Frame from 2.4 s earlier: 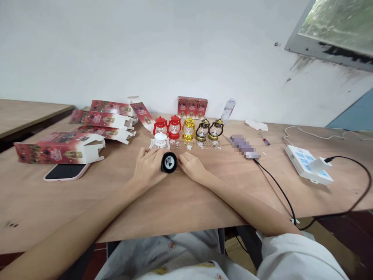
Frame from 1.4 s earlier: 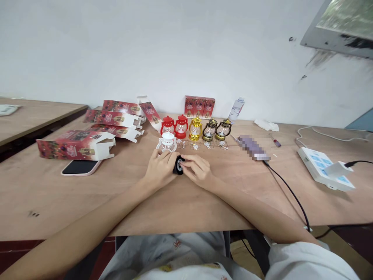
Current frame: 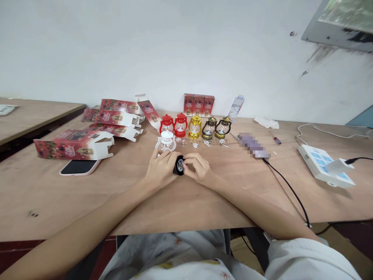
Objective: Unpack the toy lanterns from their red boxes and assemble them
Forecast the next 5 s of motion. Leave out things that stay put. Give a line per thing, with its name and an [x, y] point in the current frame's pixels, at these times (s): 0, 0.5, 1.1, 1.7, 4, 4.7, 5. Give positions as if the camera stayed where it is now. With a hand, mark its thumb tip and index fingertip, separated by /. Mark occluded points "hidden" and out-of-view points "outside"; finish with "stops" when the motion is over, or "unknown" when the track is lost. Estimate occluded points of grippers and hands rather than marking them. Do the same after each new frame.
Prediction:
black toy lantern: [178, 164] [177, 162] [172, 156] [170, 160] [202, 160] [200, 160] [195, 162]
left hand: [180, 162]/[181, 159] [178, 160]/[178, 156] [181, 162]/[192, 167] [180, 160]/[184, 158] [185, 177]/[196, 179] [189, 173]/[186, 166] [192, 176]/[190, 156]
right hand: [185, 165]/[182, 165] [187, 157]/[184, 156] unknown

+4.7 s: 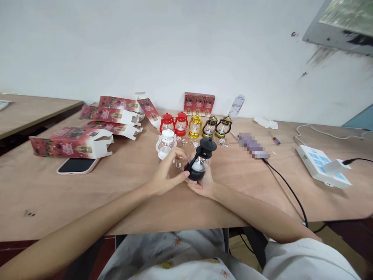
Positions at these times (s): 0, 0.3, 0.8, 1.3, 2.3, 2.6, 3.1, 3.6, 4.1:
black toy lantern: [200, 159] [196, 161] [184, 159] [185, 169] [191, 168] [181, 159] [181, 161] [182, 161] [186, 161]
left hand: [190, 172]/[188, 165] [194, 176]/[191, 156] [191, 170]/[188, 156] [189, 175]/[186, 156] [190, 181]/[190, 164] [189, 171]/[183, 155] [188, 175]/[187, 156] [187, 173]/[182, 155] [190, 174]/[185, 156]
right hand: [195, 156]/[187, 167] [193, 157]/[186, 168] [184, 162]/[182, 171] [189, 161]/[182, 166] [184, 166]/[177, 169] [184, 166]/[176, 168] [184, 165]/[175, 167] [184, 165]/[174, 170] [185, 167]/[182, 171]

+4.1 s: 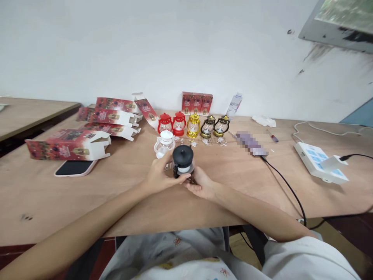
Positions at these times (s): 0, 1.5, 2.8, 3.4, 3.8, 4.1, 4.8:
black toy lantern: [183, 161] [160, 138] [184, 136] [185, 137] [183, 142] stops
white toy lantern: [164, 145] hidden [161, 151] [154, 139] [158, 144] stops
left hand: [188, 174]/[182, 156] [171, 149]/[161, 136] [166, 149]/[161, 133] [163, 142]/[158, 132] [166, 146]/[162, 136] [168, 150]/[167, 141] [167, 149]/[166, 140]
right hand: [183, 167]/[180, 171] [177, 149]/[178, 150] [180, 136]/[183, 129] [181, 139]/[183, 130] [179, 143]/[182, 134] [182, 137]/[185, 125] [164, 175]/[164, 162]

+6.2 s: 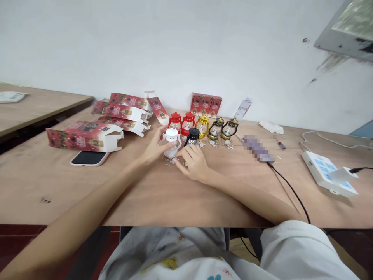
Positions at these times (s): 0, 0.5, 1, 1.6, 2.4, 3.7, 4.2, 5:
gold toy lantern: hidden hidden hidden hidden hidden [226, 137] [222, 150] [229, 150]
red lantern box: [196, 103] [196, 104] [195, 104] [207, 114] [191, 145] [173, 136] [175, 129] [176, 135]
left hand: [175, 141]/[171, 127] [155, 129]/[149, 113] [154, 129]/[150, 115] [164, 137]/[161, 115] [174, 142]/[173, 129] [168, 168]/[141, 152] [180, 158]/[165, 158] [181, 164]/[190, 162]

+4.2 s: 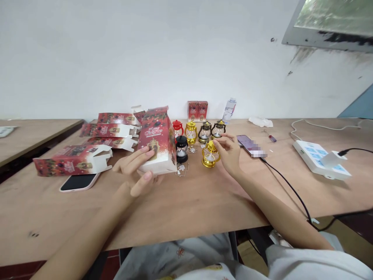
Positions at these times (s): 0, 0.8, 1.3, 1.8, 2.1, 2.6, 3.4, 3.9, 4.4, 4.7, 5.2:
gold toy lantern: [211, 154] [212, 154] [212, 154] [212, 154] [212, 154] [212, 154] [211, 153] [205, 155] [197, 168] [185, 160] [190, 174]
red lantern box: [157, 142] [159, 147] [157, 148] [141, 147] [137, 153] [112, 134] [91, 138] [92, 144] stops
left hand: [168, 169]/[150, 172] [170, 174]/[177, 171] unknown
right hand: [215, 141]/[214, 141] [191, 177]/[188, 171] [190, 177]/[179, 177] [186, 189]/[174, 169] [194, 174]/[187, 174] [193, 181]/[187, 182] [206, 153]/[218, 136] [202, 158]/[203, 150] [202, 177]/[207, 163] [206, 163]/[206, 166] [204, 154]/[203, 160]

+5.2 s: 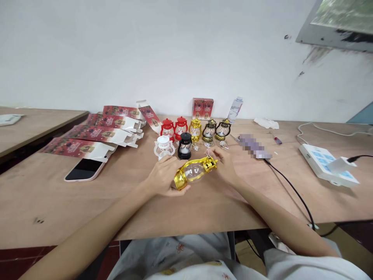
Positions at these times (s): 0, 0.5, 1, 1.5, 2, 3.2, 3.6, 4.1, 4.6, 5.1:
gold toy lantern: [194, 171] [190, 165] [182, 152] [174, 164] [183, 172] [182, 169] [182, 170] [183, 173] stops
left hand: [188, 183]/[192, 163] [185, 176]/[188, 159] [181, 165]/[173, 151] [182, 166]/[177, 153] [189, 178]/[191, 163] [184, 174]/[187, 159] [186, 175]/[189, 161] [187, 177]/[190, 163] [187, 181]/[193, 167] [186, 181]/[192, 166]
right hand: [208, 152]/[207, 158] [208, 152]/[208, 161] [217, 145]/[213, 148] [199, 171]/[201, 170] [195, 176]/[194, 175] [202, 164]/[204, 158] [205, 161]/[203, 159] [193, 176]/[191, 175] [193, 178]/[189, 178] [196, 180]/[188, 175]

